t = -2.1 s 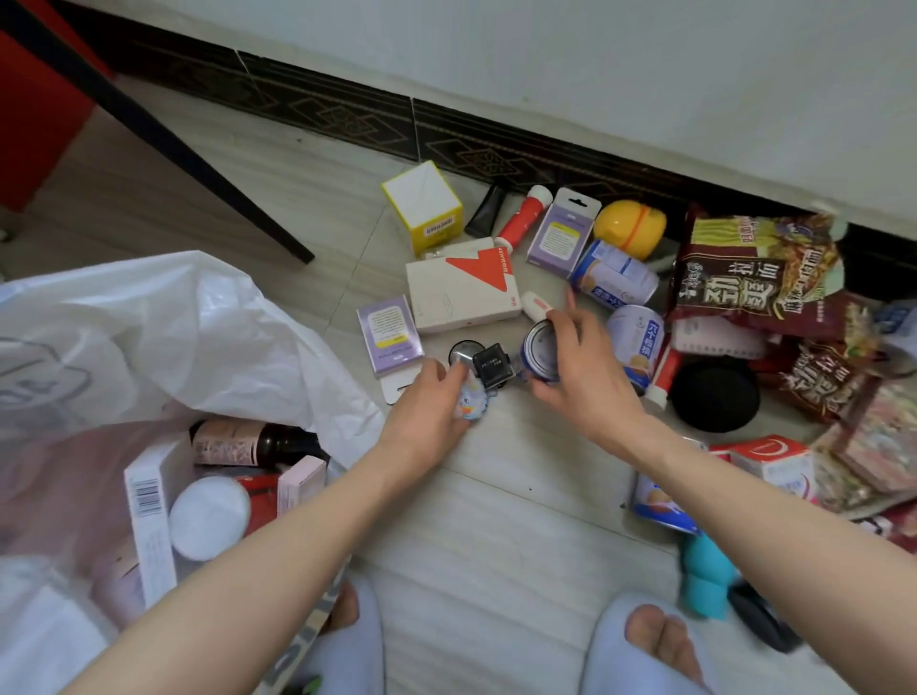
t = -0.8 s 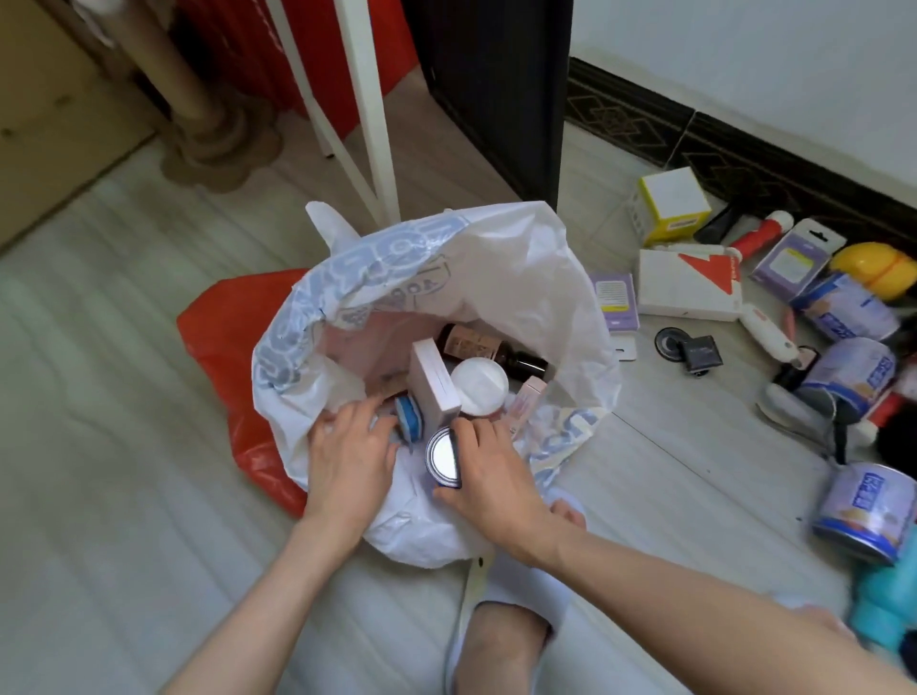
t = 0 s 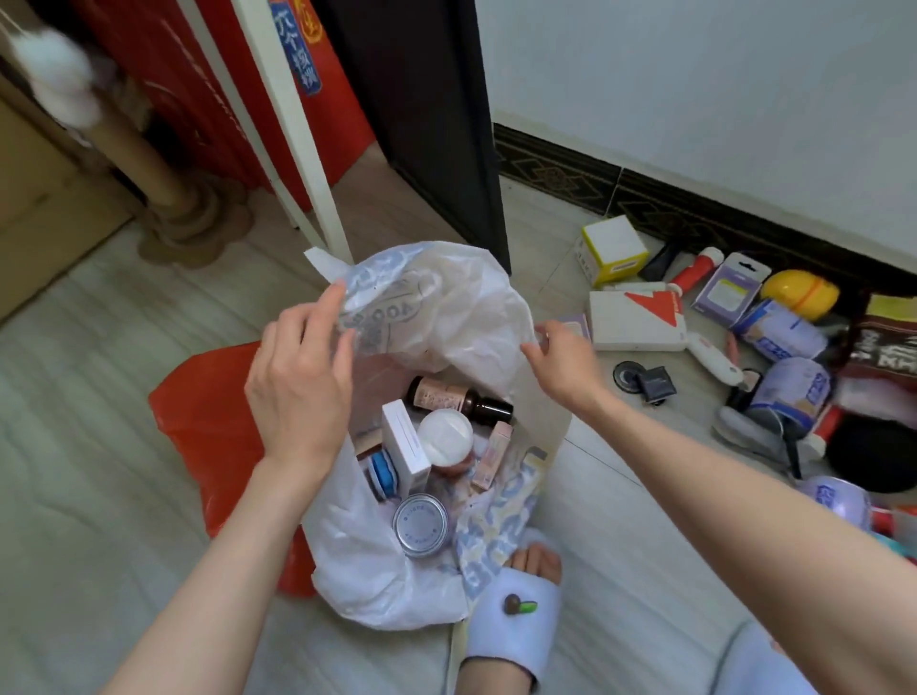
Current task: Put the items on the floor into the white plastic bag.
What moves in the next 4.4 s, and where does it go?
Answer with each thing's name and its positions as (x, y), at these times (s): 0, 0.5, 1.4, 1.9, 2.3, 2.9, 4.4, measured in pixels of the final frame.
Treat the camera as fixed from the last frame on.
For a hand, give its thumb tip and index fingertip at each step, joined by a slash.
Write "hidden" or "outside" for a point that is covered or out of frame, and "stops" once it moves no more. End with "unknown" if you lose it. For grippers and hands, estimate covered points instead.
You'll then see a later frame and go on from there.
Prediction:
white plastic bag: (430, 423) (437, 415) (483, 391) (477, 386) (402, 367) stops
purple drink can: (835, 502) (835, 502) (835, 502) (835, 502) (835, 502) (843, 526) (557, 488)
teal bottle: (881, 599) (881, 599) (881, 599) (881, 599) (881, 599) (871, 586) (617, 441)
left hand: (348, 334)/(336, 287) (379, 309)/(384, 291) (471, 311)/(470, 222) (374, 376)/(410, 272) (698, 505)/(781, 437) (813, 560)/(873, 497) (551, 534)/(560, 452)
right hand: (524, 340)/(539, 328) (584, 340)/(587, 367) (697, 390)/(695, 415) (691, 371)/(687, 359) outside (850, 604)/(886, 591) (620, 452)/(622, 422)

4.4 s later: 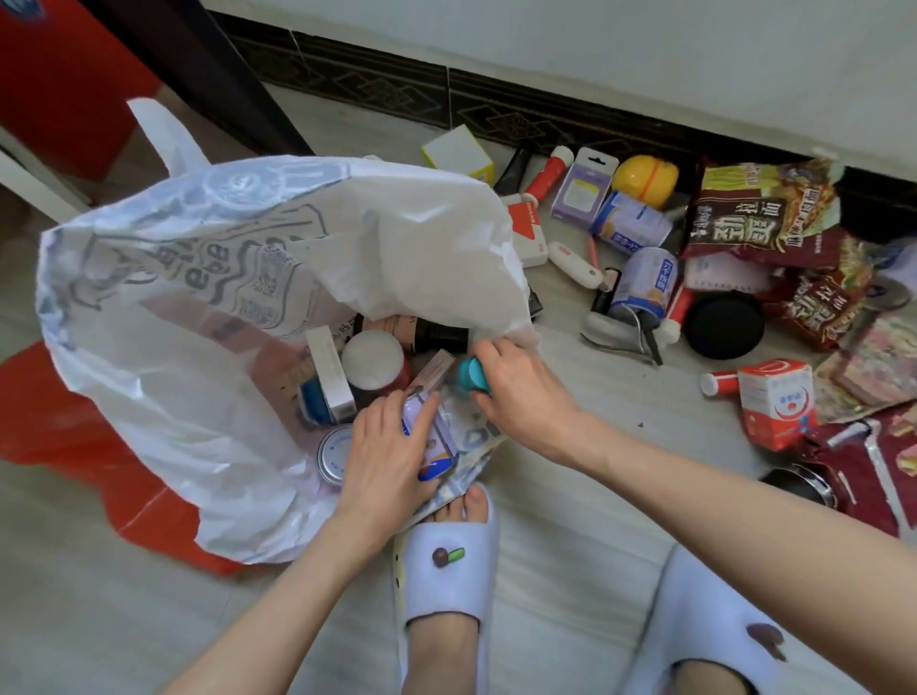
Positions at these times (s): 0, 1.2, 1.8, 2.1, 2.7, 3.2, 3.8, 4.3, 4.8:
purple drink can: (428, 437) (432, 437) (470, 384) (469, 391) (454, 390) stops
teal bottle: (474, 375) (471, 376) (492, 341) (486, 350) stops
red and white drink carton: (778, 403) (778, 403) (778, 403) (778, 403) (778, 403) (778, 403) (785, 402) (594, 389) (330, 365)
dark red noodle packet: (874, 466) (874, 466) (874, 466) (874, 466) (874, 466) (874, 466) (894, 494) (843, 445) (452, 398)
left hand: (432, 483)/(424, 399) (419, 476)/(433, 416) (466, 425)/(479, 366) (462, 429)/(465, 372) (573, 463)/(573, 417) (752, 407)/(807, 351) (786, 416)/(792, 359) (594, 425)/(577, 346) (317, 440)/(272, 382)
right hand: (475, 386)/(475, 354) (481, 390)/(479, 348) (501, 360)/(502, 321) (497, 353)/(494, 325) (680, 437)/(686, 388) (887, 456)/outside outside outside (517, 359)/(537, 379)

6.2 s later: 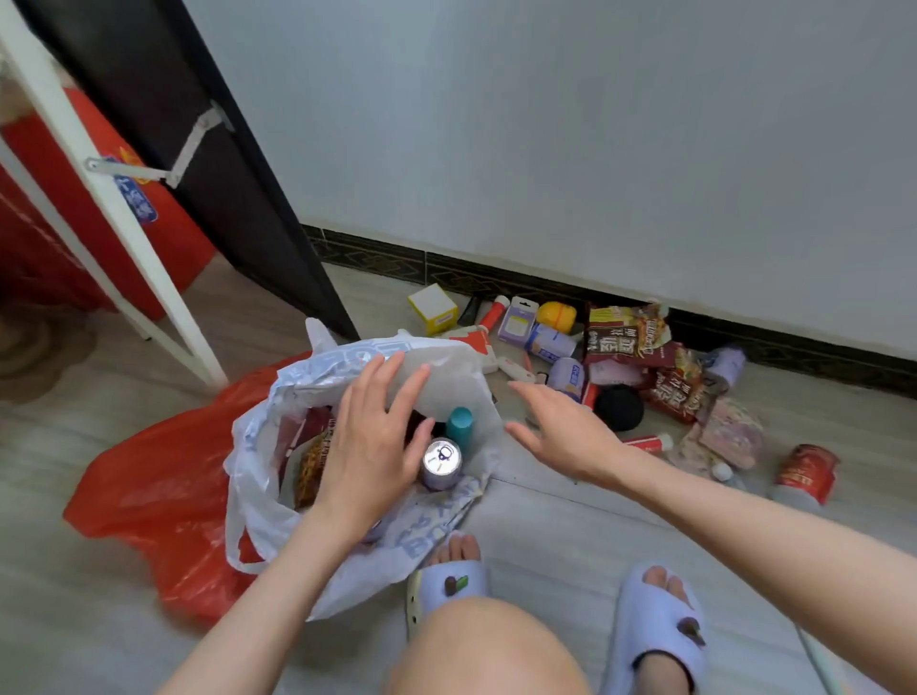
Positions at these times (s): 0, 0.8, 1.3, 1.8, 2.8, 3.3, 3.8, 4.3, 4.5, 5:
black cylinder with silver grille: hidden (581, 448) (587, 448) (568, 463) (413, 490) (403, 500) (407, 500) stops
black square keychain with round charm: (482, 397) (482, 397) (487, 401) (519, 469) (398, 424) stops
left hand: (425, 416)/(418, 364) (500, 400)/(502, 369) (507, 414)/(512, 400) (525, 434)/(504, 412) (393, 444)/(398, 424) (378, 473)/(390, 440) (470, 480)/(476, 452) (530, 445)/(535, 415) (545, 408)/(545, 376) (581, 404)/(575, 359)
right hand: (503, 416)/(505, 370) (602, 491)/(593, 454) (577, 460)/(581, 427) (556, 459)/(576, 449) (404, 500)/(422, 470) (425, 544)/(413, 507) (532, 499)/(521, 463) (582, 437)/(586, 413) (570, 428)/(577, 411) (574, 433)/(578, 427)

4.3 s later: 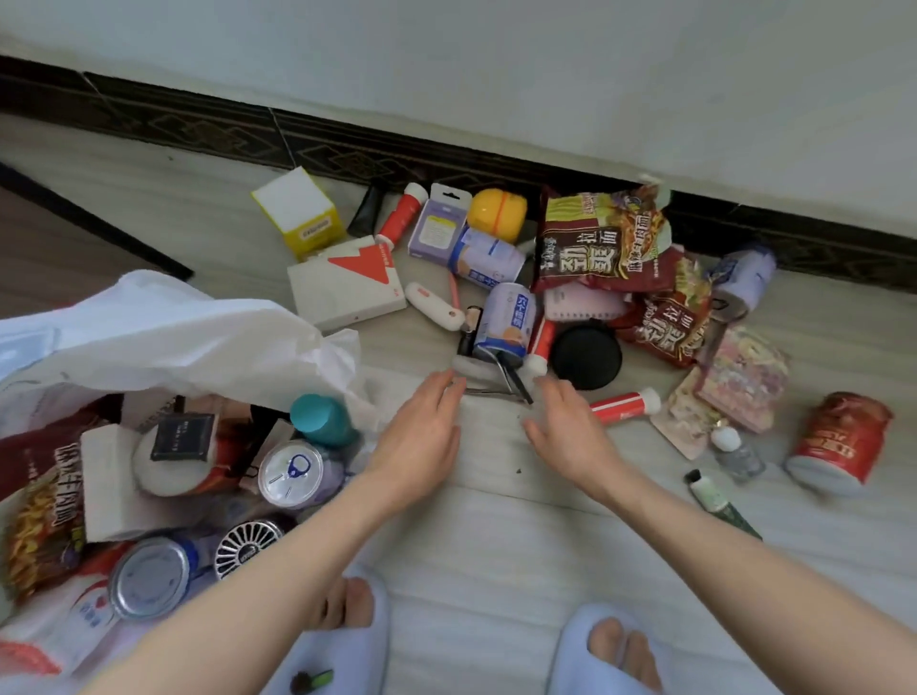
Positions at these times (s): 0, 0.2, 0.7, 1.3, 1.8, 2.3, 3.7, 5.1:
white plastic bag: (158, 437) (158, 437) (158, 437) (158, 437) (158, 437) (158, 437) (158, 437) (195, 450)
purple drink can: (506, 321) (506, 321) (518, 322) (511, 319) (352, 460) (172, 470) (264, 362) (264, 362)
black and silver hair clip: (503, 380) (505, 377) (509, 394) (609, 394) (483, 479) (222, 331) hidden (219, 361)
left hand: (446, 430)/(455, 380) (469, 369)/(471, 319) (527, 357)/(521, 284) (527, 344)/(498, 291) (359, 510)/(319, 413) (132, 553)/(98, 460) (101, 419)/(129, 350) outside
right hand: (525, 413)/(534, 372) (509, 395)/(522, 366) (517, 401)/(522, 391) (601, 399)/(613, 410) (480, 475)/(482, 480) (218, 340)/(201, 335) (210, 301)/(200, 235) (106, 190)/(132, 206)

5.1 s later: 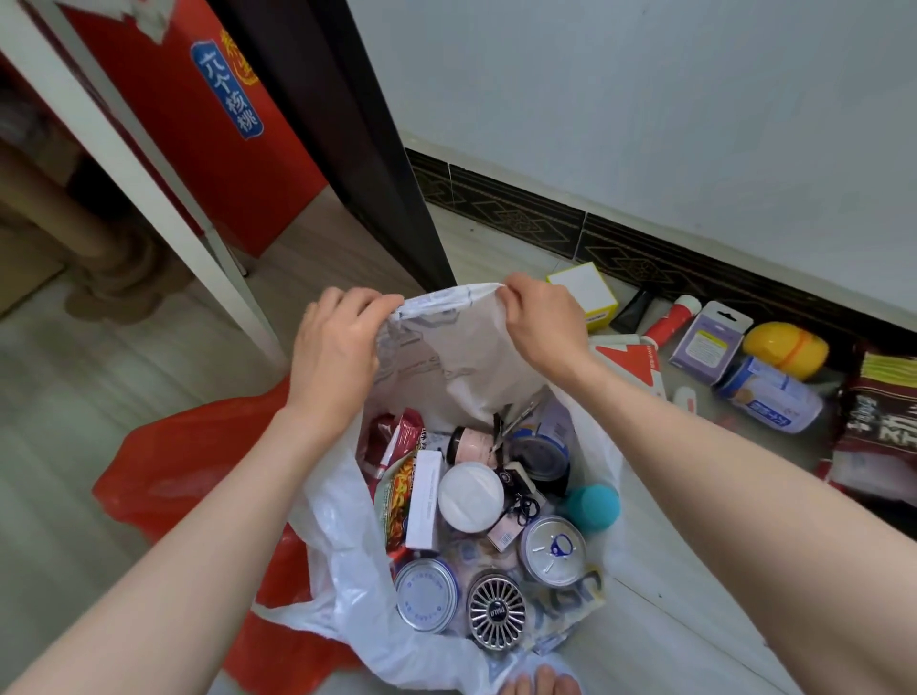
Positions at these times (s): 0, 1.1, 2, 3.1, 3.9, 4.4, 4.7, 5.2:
white plastic bag: (437, 480) (442, 458) stops
white oblong gadget with pink strap: (685, 401) (685, 401) (706, 446) (455, 411) (440, 430) stops
round black case: hidden (887, 541) (866, 549) (497, 388) (472, 393) stops
small dark bottle with pink label: (719, 461) (719, 461) (719, 461) (719, 461) (719, 461) (719, 461) (728, 511) (651, 510)
translucent slim plastic case: (728, 544) (728, 544) (728, 544) (728, 544) (728, 544) (728, 544) (731, 558) (738, 589)
left hand: (352, 341)/(383, 302) (706, 480)/(696, 438) (724, 474)/(710, 431) (432, 434)/(446, 411) (593, 487)/(596, 442) (697, 499)/(712, 469) (703, 503)/(699, 489) (641, 509)/(630, 473)
right hand: (505, 276)/(505, 286) (895, 576)/outside (874, 557)/(910, 515) (499, 396)/(518, 357) (680, 502)/(669, 446) (746, 601)/(755, 563) (774, 594)/(769, 569) (753, 600)/(760, 575)

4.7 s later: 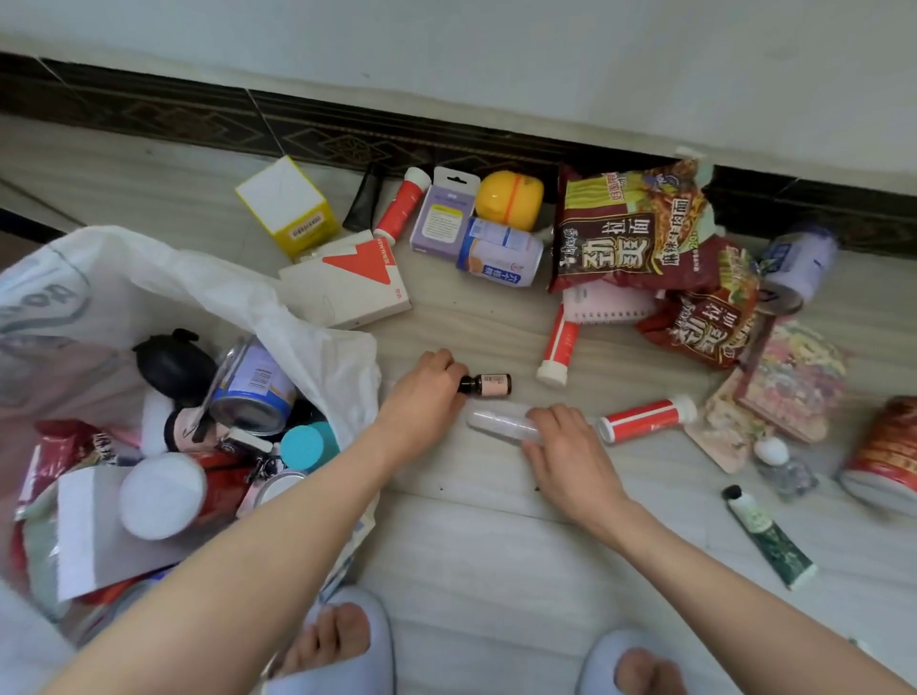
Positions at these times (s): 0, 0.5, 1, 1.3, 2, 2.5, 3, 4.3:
small dark bottle with pink label: (486, 384) (259, 463) (63, 416) (87, 419) (144, 426) hidden hidden hidden
translucent slim plastic case: (503, 424) (434, 482) (179, 367) (184, 370) (196, 376) (196, 376) (196, 376) hidden
red tube with white cap: (559, 347) (559, 347) (559, 347) (559, 347) (559, 347) (561, 342) (541, 341) (161, 415)
red tube with white cap: (646, 418) (646, 418) (646, 418) (646, 418) (638, 422) (633, 424) (615, 427) (161, 373)
left hand: (461, 386)/(461, 372) (260, 458)/(253, 418) (70, 436)/(71, 414) (132, 427)/(126, 404) (415, 458)/(420, 401) (571, 387)/(577, 323) (528, 364)/(530, 332) (137, 441)/(135, 414)
right hand: (533, 444)/(529, 422) (428, 493)/(438, 463) (170, 376)/(167, 346) (193, 380)/(176, 359) (558, 434)/(566, 391) (662, 447)/(661, 416) (618, 434)/(629, 411) (191, 376)/(184, 344)

